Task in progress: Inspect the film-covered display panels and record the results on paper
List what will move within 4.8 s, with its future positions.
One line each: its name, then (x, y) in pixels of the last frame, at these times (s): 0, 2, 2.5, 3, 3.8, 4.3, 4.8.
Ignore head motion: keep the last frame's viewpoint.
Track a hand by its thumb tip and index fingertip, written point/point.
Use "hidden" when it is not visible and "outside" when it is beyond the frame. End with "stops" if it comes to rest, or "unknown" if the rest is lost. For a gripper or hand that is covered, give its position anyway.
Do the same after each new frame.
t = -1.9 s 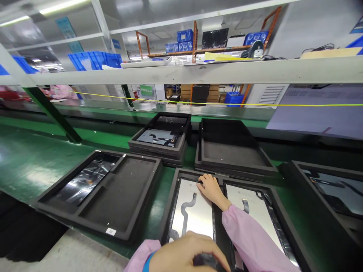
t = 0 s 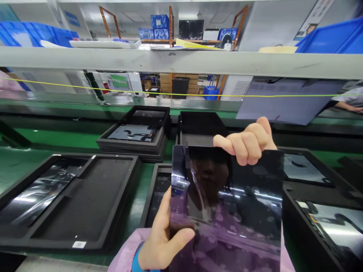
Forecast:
film-covered display panel: (227, 215) (193, 200) (188, 207) (188, 197) (191, 205) (124, 156) (90, 193)
film-covered display panel: (161, 195) (161, 195) (161, 195) (161, 195) (161, 195) (161, 195) (166, 213)
left hand: (189, 227)/(172, 182) (167, 202)/(156, 173) (162, 199)/(154, 173) unknown
right hand: (273, 111)/(261, 151) (219, 241)/(200, 217) (220, 241)/(203, 235) (199, 151)/(204, 164) (199, 151)/(202, 163) (186, 170)/(181, 164) (183, 176)/(186, 174)

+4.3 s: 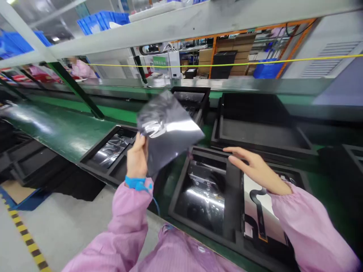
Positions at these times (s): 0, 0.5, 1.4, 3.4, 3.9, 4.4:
film-covered display panel: (167, 132) (139, 158) (145, 162) stops
film-covered display panel: (203, 193) (205, 190) (261, 220) (234, 202) (228, 199) (239, 191)
left hand: (146, 136)/(147, 126) (132, 143)/(132, 143) (240, 207)/(230, 160) (197, 176)/(197, 156) (191, 173)/(192, 154) (202, 156)/(200, 142)
right hand: (229, 157)/(223, 150) (220, 163)/(224, 162) (334, 163)/(316, 172) unknown

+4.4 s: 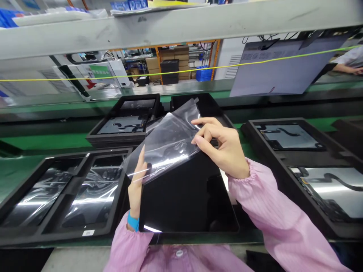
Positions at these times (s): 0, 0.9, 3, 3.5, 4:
film-covered display panel: (184, 181) (202, 181) (189, 200) (189, 197) (166, 201)
left hand: (148, 163)/(145, 149) (160, 161)/(153, 139) (153, 199)/(130, 185) (156, 202)/(139, 188) (145, 185)/(134, 166)
right hand: (196, 138)/(209, 153) (208, 136)/(217, 150) (233, 136)/(227, 168) (226, 144)/(215, 156) (198, 143)/(198, 152)

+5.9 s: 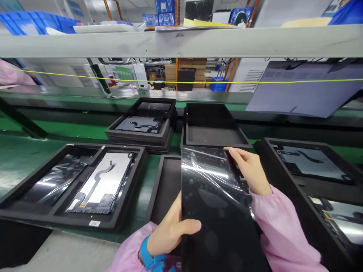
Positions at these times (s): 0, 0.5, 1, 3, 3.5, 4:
film-covered display panel: (218, 212) (155, 160) (224, 206) (202, 186) (218, 196) (220, 195)
left hand: (203, 225)/(201, 190) (184, 179)/(155, 171) (172, 171)/(192, 167) (209, 224)/(184, 160) (186, 219)/(160, 168) (182, 214)/(164, 167)
right hand: (230, 148)/(224, 150) (219, 183)/(202, 182) (248, 155)/(246, 158) unknown

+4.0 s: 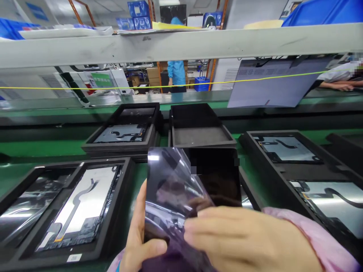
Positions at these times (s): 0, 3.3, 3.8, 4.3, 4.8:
film-covered display panel: (193, 212) (4, 219) stops
film-covered display panel: (246, 198) (217, 178) (192, 203) (141, 179) (204, 201)
left hand: (167, 231)/(147, 179) (193, 239)/(180, 189) (175, 203)/(168, 178) (162, 198)/(127, 192) (157, 187)/(183, 189)
right hand: (227, 267)/(210, 257) (236, 140)/(236, 158) (210, 144)/(204, 136) (205, 188)/(194, 190) (234, 155)/(231, 156)

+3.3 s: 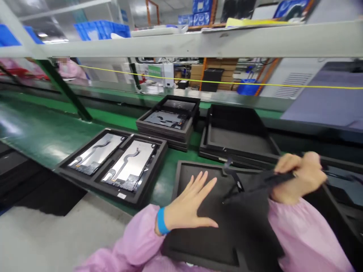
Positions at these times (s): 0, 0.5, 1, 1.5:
film-covered display panel: (258, 185) (231, 194) (188, 158) (240, 199)
left hand: (217, 228)/(215, 181) (211, 189)/(207, 167) (203, 179)/(175, 164) (200, 169)/(221, 181)
right hand: (301, 152)/(293, 172) (266, 147)/(256, 139) (244, 189)/(229, 187) (286, 169)/(281, 171)

